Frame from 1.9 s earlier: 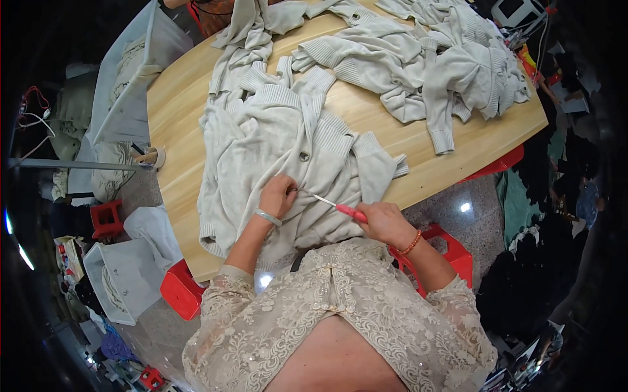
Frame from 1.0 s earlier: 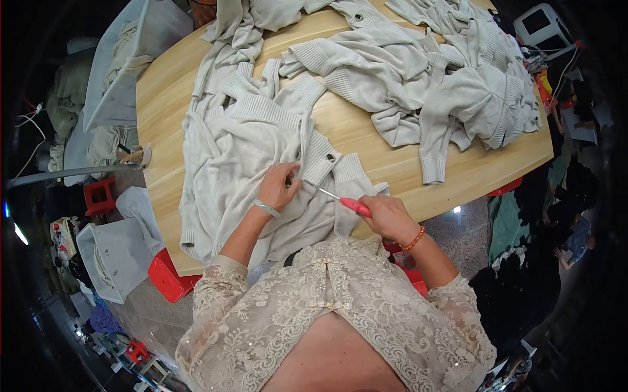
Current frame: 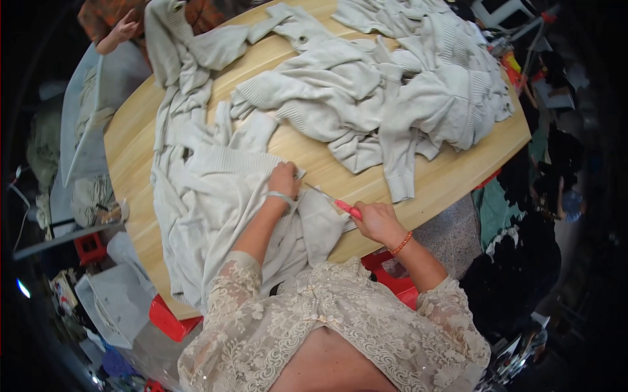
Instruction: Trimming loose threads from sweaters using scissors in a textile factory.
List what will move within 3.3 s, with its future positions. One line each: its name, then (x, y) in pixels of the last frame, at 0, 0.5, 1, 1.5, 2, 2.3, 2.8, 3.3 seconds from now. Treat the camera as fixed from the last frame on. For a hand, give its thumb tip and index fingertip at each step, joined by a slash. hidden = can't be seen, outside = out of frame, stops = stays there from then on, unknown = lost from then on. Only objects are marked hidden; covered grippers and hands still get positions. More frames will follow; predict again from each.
red air blow gun with metal nozzle: (345, 208) (443, 125) (445, 102) (270, 265) (375, 163) (308, 176) (298, 180) (269, 154)
light grey buttoned cardigan: (235, 208) (248, 202) stops
light grey buttoned cardigan: (434, 106) (434, 106) (432, 100) (376, 158) (222, 220) (238, 230) (254, 231) (254, 215)
left hand: (297, 179)/(292, 169) (290, 177)/(289, 176) (292, 196)/(293, 194) (277, 190)/(293, 187) (174, 296)/(167, 285) (254, 288)/(247, 267) (250, 220)/(244, 219) (276, 250)/(271, 233)
right hand: (353, 217)/(359, 213) (434, 127)/(437, 140) (439, 116)/(442, 118) (297, 275)/(297, 265) (370, 178)/(377, 180) (310, 194)/(318, 189) (301, 198)/(307, 190) (280, 178)/(285, 164)

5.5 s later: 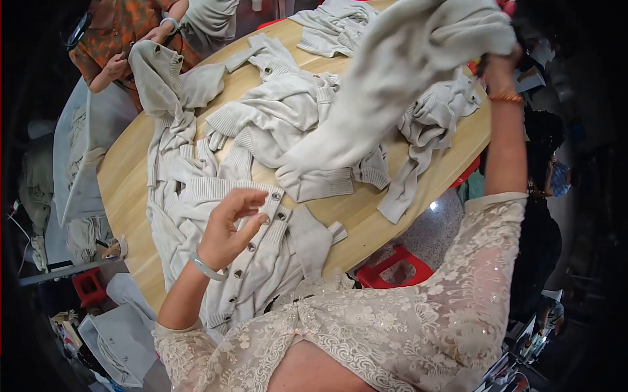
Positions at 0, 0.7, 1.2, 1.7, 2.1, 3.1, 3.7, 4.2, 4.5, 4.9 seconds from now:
red air blow gun with metal nozzle: hidden (343, 111) (320, 161) (363, 161) (317, 165) (317, 160) (381, 152) (406, 151) (408, 149) (481, 106)
light grey buttoned cardigan: (402, 69) (416, 83) stops
light grey buttoned cardigan: (270, 118) (284, 119) (262, 140) (262, 148) (232, 220) (221, 226) (244, 225) (217, 239) (219, 238) (204, 255)
light grey buttoned cardigan: (275, 67) (275, 67) (320, 137) (255, 178) stops
left hand: (263, 219)/(264, 195) (264, 370)/(327, 340) (306, 203)/(295, 164) (220, 194)/(218, 187) (170, 280)/(171, 277) (252, 292)/(241, 272) (229, 250)/(229, 238) (126, 250)/(130, 240) (157, 250)/(152, 241) (260, 303)/(250, 296)
right hand: (489, 24)/(487, 21) (331, 131)/(348, 120) (315, 183)/(327, 178) (350, 182)/(352, 171) (310, 188)/(316, 173) (312, 179)/(318, 181) (368, 174)/(365, 174) (386, 162)/(390, 166) (390, 161)/(393, 167) (460, 114)/(459, 119)

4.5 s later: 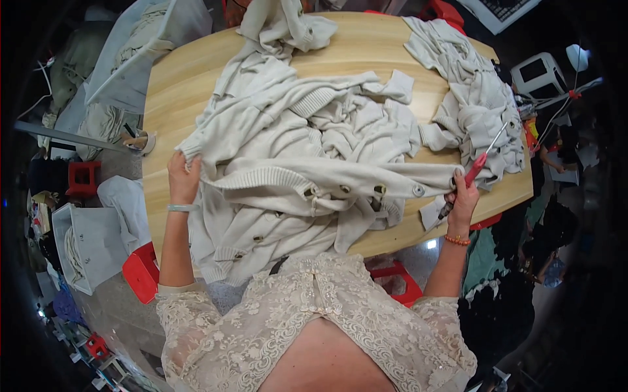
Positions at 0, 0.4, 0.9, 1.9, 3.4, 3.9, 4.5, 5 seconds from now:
red air blow gun with metal nozzle: (476, 168) (532, 164) outside (381, 184) (252, 134) (194, 218) (351, 171) (328, 172)
light grey buttoned cardigan: (294, 167) (324, 159) (345, 194) (257, 188) (256, 168) (267, 163) (222, 194) (251, 189)
left hand: (199, 157)/(198, 146) (343, 237)/(339, 225) (194, 225)/(199, 210) (189, 251)/(195, 234) (130, 264)/(127, 240) (182, 251)/(183, 238) (119, 294)/(123, 288) (181, 246)/(183, 246)
right hand: (459, 171)/(458, 176) (515, 162)/(512, 166) outside (384, 201)/(379, 190) (261, 165)/(268, 151) (212, 251)/(213, 232) (349, 200)/(340, 184) (322, 194)/(332, 188)

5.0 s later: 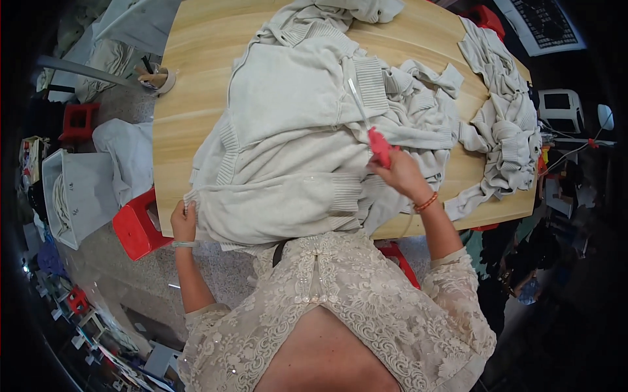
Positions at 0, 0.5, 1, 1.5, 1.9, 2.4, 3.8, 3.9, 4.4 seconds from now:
red air blow gun with metal nozzle: (379, 147) (367, 167) (404, 113) (411, 181) (360, 185) (390, 187) (368, 165) (363, 171) (330, 186)
light grey buttoned cardigan: (285, 147) (286, 148) (295, 143) (291, 132) stops
left hand: (192, 202)/(194, 202) (183, 202)/(186, 198) (208, 191)/(202, 182) (368, 170)/(372, 150) (366, 166)/(374, 144) (365, 166)/(371, 147) (359, 162)/(366, 142) stops
right hand: (370, 168)/(379, 164) (356, 193)/(362, 187) (412, 129)/(419, 131) (416, 190)/(419, 180) (370, 197)/(373, 181) (397, 196)/(396, 186) (369, 177)/(369, 168) (368, 181)/(366, 171) (340, 196)/(332, 182)

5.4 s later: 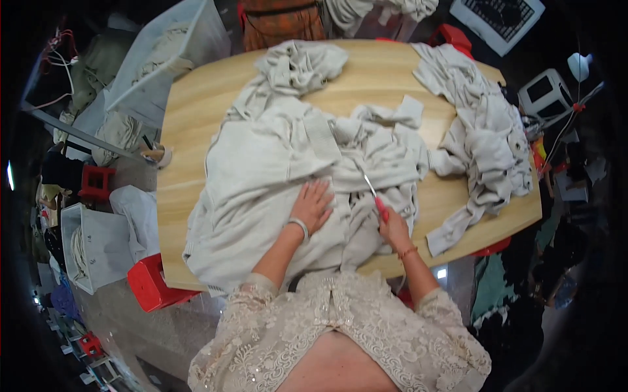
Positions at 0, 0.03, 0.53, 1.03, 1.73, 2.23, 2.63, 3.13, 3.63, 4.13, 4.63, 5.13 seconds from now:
red air blow gun with metal nozzle: (380, 207) (379, 209) (355, 225) (333, 231) (327, 236) (264, 261) (303, 213) (345, 161) (309, 180) (330, 178) (348, 193) (358, 211)
light grey buttoned cardigan: (265, 191) (265, 191) (265, 191) (265, 191) (265, 191) (265, 191) (265, 201) (257, 192) (269, 221) (260, 218) (267, 222) (269, 229)
left hand: (330, 210)/(332, 195) (331, 212)/(332, 196) (330, 213)/(331, 197) (334, 216)/(335, 199) (293, 229)/(275, 208) (213, 251)/(199, 245) (219, 178)/(224, 184) (246, 252)/(251, 248) (216, 261)/(220, 246) (155, 236)/(153, 222) (199, 263)/(199, 253) (221, 272)/(219, 267)
right hand: (380, 212)/(382, 208) (378, 217)/(380, 212) (361, 234)/(358, 224) (339, 236)/(334, 225) (326, 249)/(330, 236) (272, 267)/(275, 257) (302, 222)/(300, 207) (331, 170)/(339, 185) (295, 210)/(316, 188) (325, 195)/(328, 195) (341, 211)/(349, 207) (356, 219)/(355, 201)

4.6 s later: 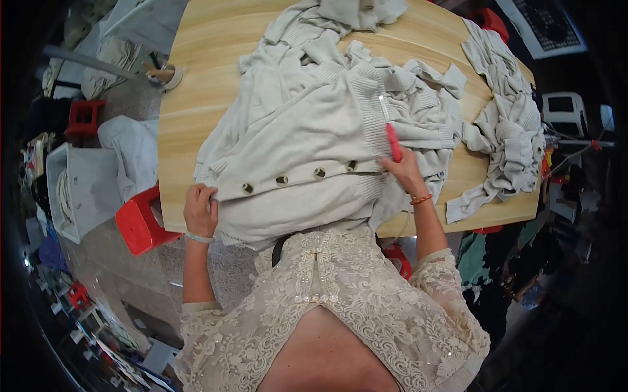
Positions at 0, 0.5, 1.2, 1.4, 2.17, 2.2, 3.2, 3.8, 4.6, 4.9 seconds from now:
red air blow gun with metal nozzle: (392, 140) (408, 162) (333, 205) (342, 207) (363, 211) (369, 211) (410, 211) (435, 195) (529, 201) (496, 181)
light grey buttoned cardigan: (299, 157) (301, 165) (299, 158) (305, 156) (306, 151) (308, 141) stops
light grey buttoned cardigan: (427, 118) (427, 118) (427, 118) (427, 118) (427, 118) (427, 118) (427, 118) (427, 118) (507, 164) (500, 168)
left hand: (212, 201)/(214, 190) (238, 212)/(237, 207) (264, 198)/(260, 185) (274, 193)/(270, 188) (303, 185)/(304, 179) (311, 185)/(311, 177) (364, 170)/(365, 159) (372, 172)/(380, 157) (397, 159)/(405, 129) (455, 196)/(469, 154)
right hand: (383, 158)/(390, 155) (404, 170)/(406, 151) (336, 215)/(334, 201) (347, 218)/(348, 204) (368, 222)/(370, 212) (372, 221)/(374, 211) (409, 222)/(413, 217) (428, 198)/(432, 204) (516, 195)/(516, 197) (485, 189)/(480, 183)

